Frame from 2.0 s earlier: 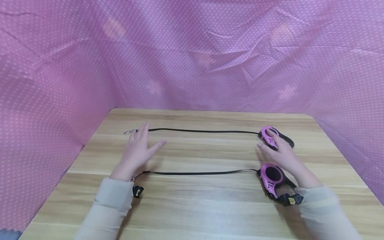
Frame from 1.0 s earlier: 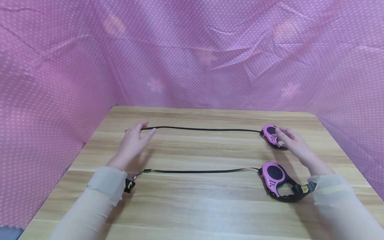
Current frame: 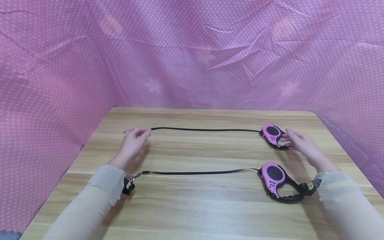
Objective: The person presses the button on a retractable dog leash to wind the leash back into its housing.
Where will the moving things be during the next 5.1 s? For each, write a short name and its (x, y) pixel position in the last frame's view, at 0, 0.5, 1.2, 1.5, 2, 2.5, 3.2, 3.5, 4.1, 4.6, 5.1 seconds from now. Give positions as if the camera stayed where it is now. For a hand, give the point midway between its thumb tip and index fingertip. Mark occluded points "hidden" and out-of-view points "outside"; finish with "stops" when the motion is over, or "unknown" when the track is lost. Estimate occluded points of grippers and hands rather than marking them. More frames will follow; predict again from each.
left hand: (147, 129) (143, 128) (137, 128) (135, 129) (131, 132) (130, 132) (129, 130) (131, 132) (132, 136) (133, 140) (133, 141)
right hand: (281, 133) (277, 138) (271, 146) stops

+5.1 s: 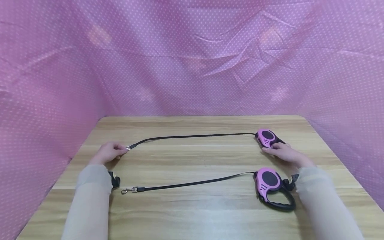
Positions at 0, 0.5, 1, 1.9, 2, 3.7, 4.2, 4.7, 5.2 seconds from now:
pink and black retractable dog leash: (268, 138) (270, 136) (274, 137) (279, 138) (279, 137) (282, 125) (282, 124) (280, 127) (280, 127)
left hand: (125, 152) (124, 150) (122, 150) (120, 146) (120, 145) (124, 132) (125, 130) (117, 131) (118, 131)
right hand: (265, 152) (268, 149) (277, 146) (288, 144) (287, 143) (292, 128) (292, 129) (289, 130) (288, 130)

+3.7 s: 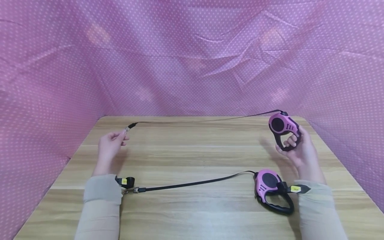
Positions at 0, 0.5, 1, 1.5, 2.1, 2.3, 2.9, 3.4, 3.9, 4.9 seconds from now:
pink and black retractable dog leash: (283, 127) (283, 126) (280, 129) (280, 129) (281, 129) (279, 129) (275, 130) (271, 130) (268, 130) (263, 132)
right hand: (293, 130) (292, 131) (289, 132) (289, 132) (288, 133) (286, 134) (281, 137) (275, 139) (273, 140) (265, 141)

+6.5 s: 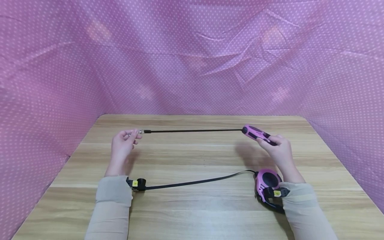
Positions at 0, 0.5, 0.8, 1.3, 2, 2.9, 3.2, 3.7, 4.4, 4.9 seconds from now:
pink and black retractable dog leash: (256, 133) (255, 134) (254, 134) (255, 134) (254, 134) (253, 134) (253, 134) (251, 134) (249, 134) (248, 136)
left hand: (134, 130) (135, 130) (136, 130) (138, 131) (139, 130) (142, 130) (142, 130) (145, 130) (150, 131) (151, 132)
right hand: (258, 141) (256, 143) (257, 145) (255, 145) (255, 145) (254, 145) (253, 145) (251, 145) stops

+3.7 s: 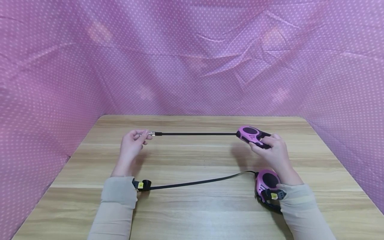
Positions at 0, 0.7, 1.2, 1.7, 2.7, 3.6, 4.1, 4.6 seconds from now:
pink and black retractable dog leash: (251, 135) (249, 135) (248, 136) (247, 136) (243, 139) (239, 139) (238, 140) (237, 141)
left hand: (145, 131) (150, 132) (151, 132) (153, 133) (158, 135) (160, 135) stops
right hand: (252, 146) (250, 146) (249, 147) (248, 147) (245, 150) (241, 151) stops

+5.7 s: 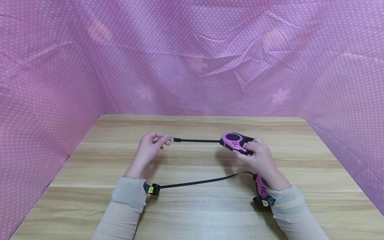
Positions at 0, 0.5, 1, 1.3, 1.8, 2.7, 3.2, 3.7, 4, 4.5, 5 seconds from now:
pink and black retractable dog leash: (235, 141) (234, 142) (233, 142) (232, 142) (232, 142) (230, 143) (228, 145) (226, 146) stops
left hand: (165, 136) (166, 137) (167, 138) (167, 138) (169, 138) (171, 140) (171, 139) (172, 140) (173, 140) (174, 140) (176, 142)
right hand: (236, 153) (235, 154) (235, 155) (234, 154) (234, 155) (232, 156) (230, 157) (229, 159) stops

